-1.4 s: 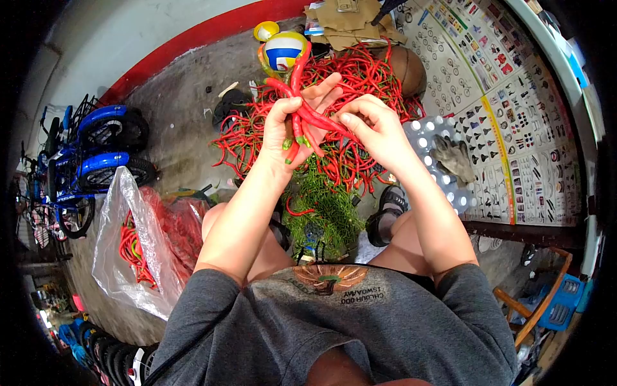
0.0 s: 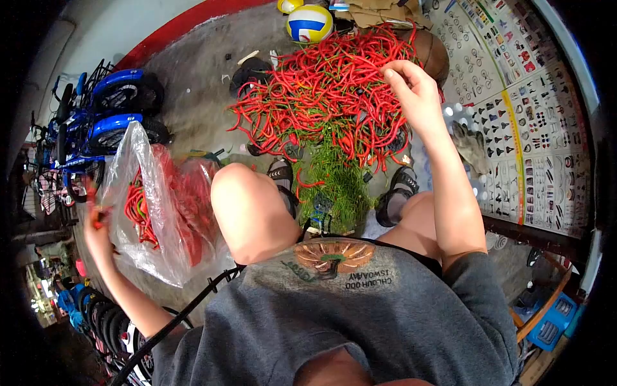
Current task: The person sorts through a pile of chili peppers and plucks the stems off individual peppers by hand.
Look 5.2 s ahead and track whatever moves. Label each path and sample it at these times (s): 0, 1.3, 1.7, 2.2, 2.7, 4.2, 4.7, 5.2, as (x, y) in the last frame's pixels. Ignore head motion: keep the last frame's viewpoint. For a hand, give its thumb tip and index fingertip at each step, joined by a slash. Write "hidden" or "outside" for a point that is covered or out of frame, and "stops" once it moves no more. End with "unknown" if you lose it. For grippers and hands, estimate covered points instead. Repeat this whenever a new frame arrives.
bunch of red chili peppers: hidden hidden (300, 163) (322, 159) (368, 123) (295, 101) (314, 133) (308, 111)
left hand: (109, 215)/(103, 207) (298, 193)/(295, 191) (299, 171)/(297, 168) (324, 164)/(322, 158) (372, 144)/(370, 131) (298, 90)/(296, 94) (314, 115)/(320, 118) (307, 99)/(312, 104)
right hand: (387, 73)/(386, 71) (404, 134)/(412, 125) (404, 142)/(410, 129) (405, 140)/(404, 127) (383, 116)/(384, 108) (347, 138)/(347, 135) (342, 121)/(348, 120) (320, 115)/(318, 106)

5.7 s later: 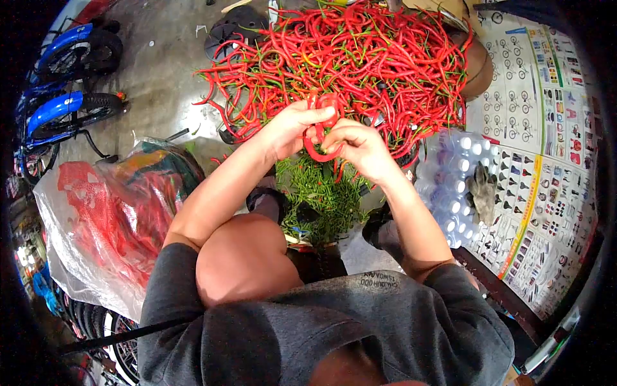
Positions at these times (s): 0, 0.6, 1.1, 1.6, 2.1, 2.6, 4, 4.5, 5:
bunch of red chili peppers: (323, 127) (324, 130) (315, 132) (271, 123) (292, 130) (301, 138) (304, 147) (306, 144) (301, 146)
left hand: (327, 108)/(332, 107) (327, 108)/(333, 110) (320, 110)/(321, 120) (278, 89)/(281, 97) (305, 114)/(305, 114) (318, 132)/(319, 125) (319, 132)/(323, 135) (320, 141)/(319, 138) (318, 142)/(319, 136)
right hand: (332, 147)/(330, 143) (334, 138)/(335, 135) (328, 143)/(331, 139) (340, 126)/(340, 121) (317, 142)/(323, 134) (332, 120)/(332, 121) (324, 121)/(326, 111) (343, 125)/(340, 129) (343, 141)/(340, 146)

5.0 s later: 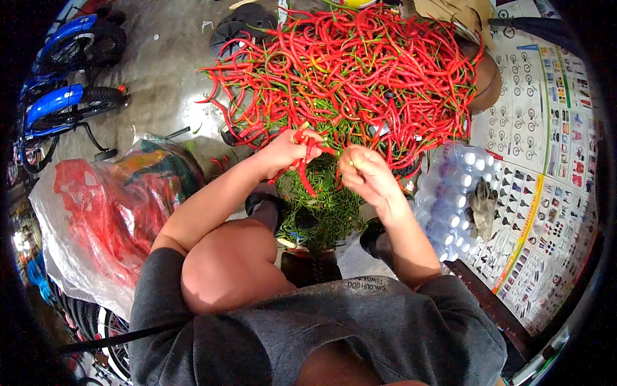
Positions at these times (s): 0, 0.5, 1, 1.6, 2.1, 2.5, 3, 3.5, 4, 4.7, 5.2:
bunch of red chili peppers: (306, 155) (304, 164) (290, 150) (298, 155) (288, 148) (295, 146) (284, 135) (284, 137) (278, 148) (290, 146) (289, 132)
left hand: (323, 152)/(324, 146) (315, 165)/(316, 161) (306, 144)/(301, 135) (311, 147)/(310, 143) (303, 140)/(307, 129) (309, 140)/(309, 132) (297, 123)/(299, 117) (289, 115)/(291, 114) (289, 127)/(291, 127) (294, 126)/(300, 127) (297, 112)/(303, 104)
right hand: (349, 154)/(346, 159) (327, 166)/(326, 160) (330, 132)/(328, 128) (327, 148)/(323, 150) (355, 126)/(353, 115) (319, 141)/(323, 132) (340, 147)/(342, 138) (329, 157)/(334, 152) (311, 174)/(308, 171) (344, 102)/(343, 93) (328, 153)/(322, 141)

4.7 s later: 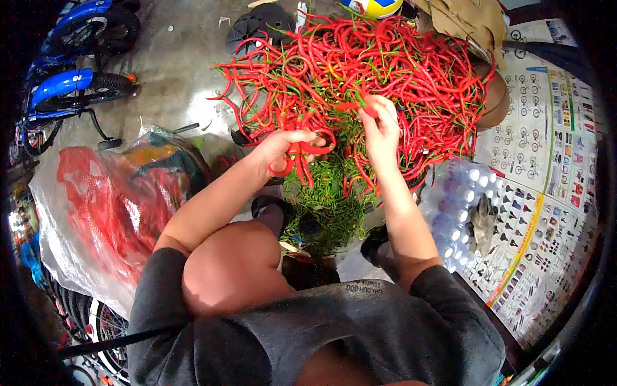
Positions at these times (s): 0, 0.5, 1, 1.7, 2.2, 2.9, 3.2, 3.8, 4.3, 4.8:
bunch of red chili peppers: (304, 152) (307, 138) (322, 157) (319, 145) (326, 141) (330, 138) (332, 144) (333, 155) stops
left hand: (310, 132)/(316, 133) (317, 119)/(322, 111) (337, 160)/(343, 147) (309, 143)/(312, 135) (318, 138)/(323, 130) (320, 135)/(325, 123) (323, 146)/(335, 133) (326, 154)/(335, 144) (327, 158)/(338, 140) (322, 150)/(323, 144)
right hand: (362, 112)/(362, 103) (345, 163)/(342, 150) (344, 129)/(343, 124) (347, 136)/(347, 135) (363, 138)/(357, 137) (346, 135)/(345, 144) (349, 137)/(348, 134) (356, 145)/(350, 154) (356, 138)/(353, 137) (346, 148)/(347, 142)

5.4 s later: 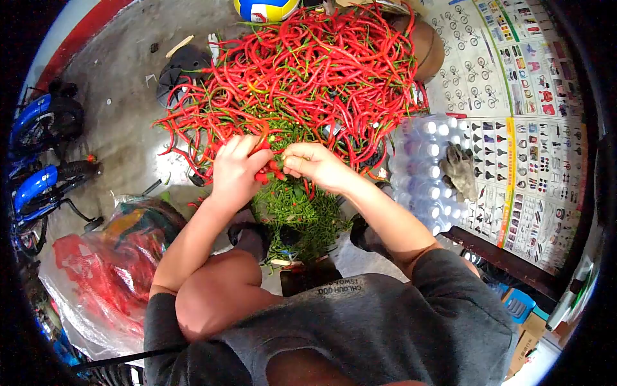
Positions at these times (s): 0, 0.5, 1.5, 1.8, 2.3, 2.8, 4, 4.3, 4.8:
bunch of red chili peppers: (268, 168) (246, 168) (255, 167) (260, 170) (264, 171) (271, 181) (256, 184) (252, 179) (251, 178)
left hand: (260, 170)/(268, 156) (254, 153)/(251, 151) (272, 159)/(264, 150) (271, 171)/(266, 163) (274, 175)/(270, 167) (277, 187)/(271, 176) (264, 172)/(275, 159) (254, 159)/(264, 151) (253, 160)/(255, 154)
right hand: (282, 162)/(283, 170) (330, 126)/(325, 111) (289, 149)/(287, 138) (279, 155)/(276, 159) (286, 158)/(288, 153) (289, 174)/(287, 167) (307, 137)/(308, 132) (286, 173)/(280, 164) (287, 170)/(282, 170)

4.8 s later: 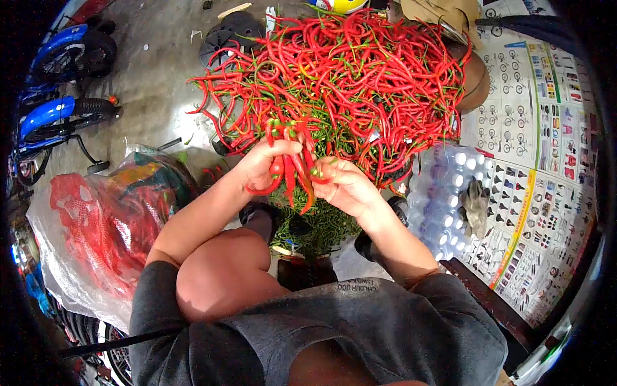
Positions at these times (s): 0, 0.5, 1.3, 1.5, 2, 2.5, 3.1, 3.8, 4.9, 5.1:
bunch of red chili peppers: (291, 161) (280, 156) (286, 157) (286, 161) hidden (78, 277) hidden hidden hidden hidden
small bunch of red chili peppers: hidden hidden hidden hidden hidden hidden hidden (276, 115) (290, 134) (288, 138)
right hand: (329, 163)/(325, 161) (331, 134)/(338, 134) (319, 175)/(327, 171) (311, 193)/(317, 190) (358, 158)/(348, 155) (345, 203)/(338, 196) (348, 195)/(348, 183) (337, 190)/(337, 183) (325, 151)/(326, 145) (319, 165)/(314, 165)

